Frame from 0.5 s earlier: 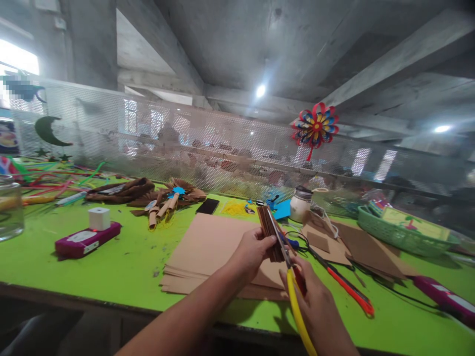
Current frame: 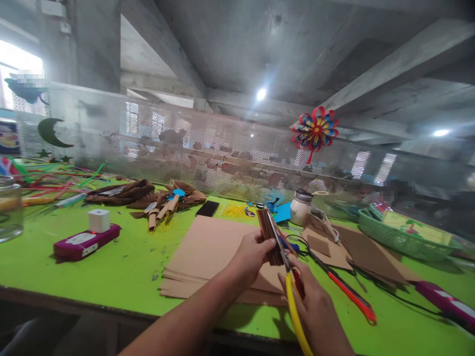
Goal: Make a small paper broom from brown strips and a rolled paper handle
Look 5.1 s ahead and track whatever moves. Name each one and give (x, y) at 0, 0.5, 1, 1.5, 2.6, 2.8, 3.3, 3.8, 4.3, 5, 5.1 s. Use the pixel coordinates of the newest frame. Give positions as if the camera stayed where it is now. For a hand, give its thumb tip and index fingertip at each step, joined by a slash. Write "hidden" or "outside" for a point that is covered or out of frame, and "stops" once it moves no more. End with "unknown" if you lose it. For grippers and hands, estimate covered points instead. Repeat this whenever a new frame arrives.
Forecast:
pleated brown paper strip: (269, 236) (269, 237) (270, 237) (271, 237) (273, 238) (273, 238) (273, 239) (267, 237) (263, 231) (280, 248) (277, 258)
scissors with yellow and red handles: (289, 275) (289, 274) (289, 272) (292, 272) (294, 274) (294, 274) (305, 270) (317, 272) (353, 271) (372, 286) (372, 286)
left hand: (280, 241)/(281, 240) (281, 244)/(280, 239) (282, 242)/(280, 237) (281, 243)/(280, 240) (284, 245)/(284, 242) (285, 245)/(283, 241) (283, 244)/(281, 242) (275, 243)/(274, 239) (276, 239)/(267, 241) (283, 265)/(280, 266) (283, 269)/(280, 270)
right hand: (287, 279)/(285, 258) (287, 275)/(287, 253) (287, 274)/(288, 254) (290, 274)/(290, 252) (290, 274)/(288, 256) (289, 274)/(288, 256) (297, 264)/(297, 256) (318, 274)/(316, 264) (353, 269)/(352, 259) (299, 257)/(285, 231) (289, 261)/(273, 243)

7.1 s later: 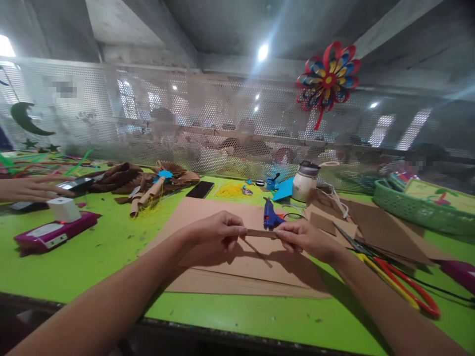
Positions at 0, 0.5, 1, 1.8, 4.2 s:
pleated brown paper strip: (260, 233) (255, 226) (256, 219) (253, 217) (239, 224)
left hand: (249, 231)/(244, 242) (241, 210)/(251, 226) (249, 215)/(248, 206) (254, 216)/(259, 219) (244, 222)/(244, 218)
right hand: (277, 232)/(286, 248) (274, 229)/(278, 242) (269, 225)/(272, 239) (265, 228)/(264, 241) (336, 299)/(338, 306)

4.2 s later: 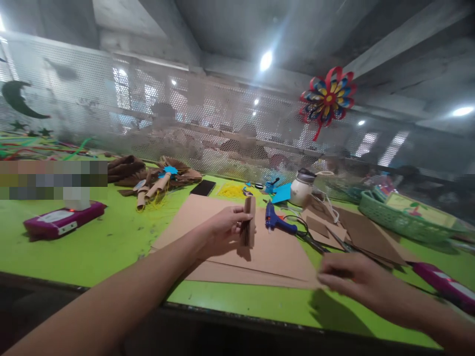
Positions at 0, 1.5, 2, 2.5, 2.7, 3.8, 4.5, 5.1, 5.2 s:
pleated brown paper strip: (249, 221) (254, 223) (253, 208) (252, 208) (253, 209) (252, 205) (255, 200) (256, 203) (257, 204)
left hand: (253, 218)/(253, 216) (246, 197)/(261, 210) (263, 214)/(268, 212) (264, 209)/(266, 208) (262, 207)/(267, 210) (258, 202)/(256, 203) (257, 201)/(257, 196) (256, 198)/(255, 193) (257, 198)/(257, 192)
right hand: (333, 287)/(333, 294) (273, 214)/(270, 214) (273, 210)/(270, 209) (271, 212)/(267, 213) (271, 211)/(267, 213) (266, 218)/(263, 213) (269, 214)/(268, 211) (314, 246)/(310, 247) (328, 257)/(325, 258)

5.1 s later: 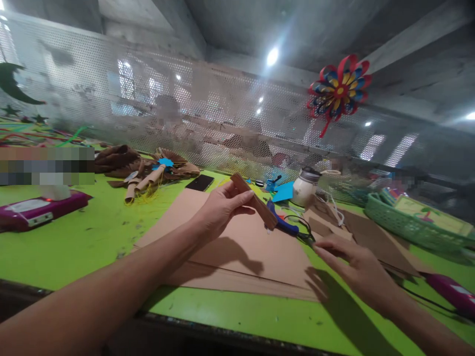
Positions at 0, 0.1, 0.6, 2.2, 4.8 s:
pleated brown paper strip: (254, 201) (255, 201) (256, 203) (258, 204) (267, 215)
scissors with yellow and red handles: (373, 271) (373, 271) (367, 274) (423, 285) hidden
right hand: (319, 253)/(314, 253) (334, 266)/(330, 266) (370, 291)/(353, 275) (400, 288)/(378, 254) unknown

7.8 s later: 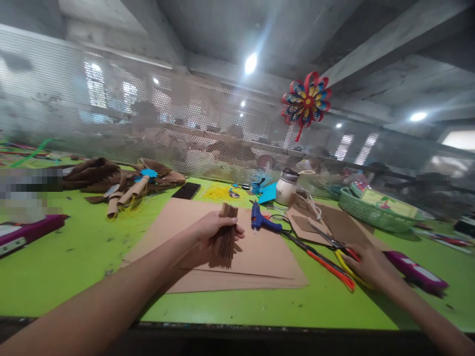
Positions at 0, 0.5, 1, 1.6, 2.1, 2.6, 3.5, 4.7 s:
pleated brown paper strip: (226, 234) (233, 227) (234, 233) (233, 241) (227, 234) (230, 237) (239, 247) (244, 242)
left hand: (240, 221)/(238, 223) (244, 217)/(243, 217) (244, 222)/(242, 221) (242, 233)/(244, 229) (239, 226)/(239, 225) (247, 230)/(249, 229) (258, 243)/(257, 246) (259, 245)/(262, 243)
right hand: (342, 251)/(342, 247) (241, 239)/(247, 252) (245, 237)/(247, 257) (239, 253)/(240, 265) (237, 246)/(238, 255) (246, 218)/(243, 204) (248, 224)/(240, 216) (249, 231)/(242, 223)

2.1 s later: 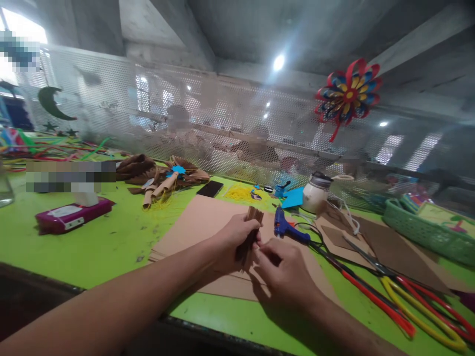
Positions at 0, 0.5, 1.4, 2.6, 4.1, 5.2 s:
pleated brown paper strip: (249, 235) (252, 239) (262, 252) (267, 247) (271, 241) (274, 232)
left hand: (262, 229)/(261, 227) (271, 235)/(273, 233) (284, 251)/(282, 254) (285, 253)/(288, 251) (281, 237)/(285, 242) (286, 240)/(286, 241)
right hand: (259, 250)/(260, 260) (270, 221)/(267, 205) (272, 228)/(264, 218) (273, 236)/(265, 225) (280, 224)/(284, 204) (283, 219)/(279, 218)

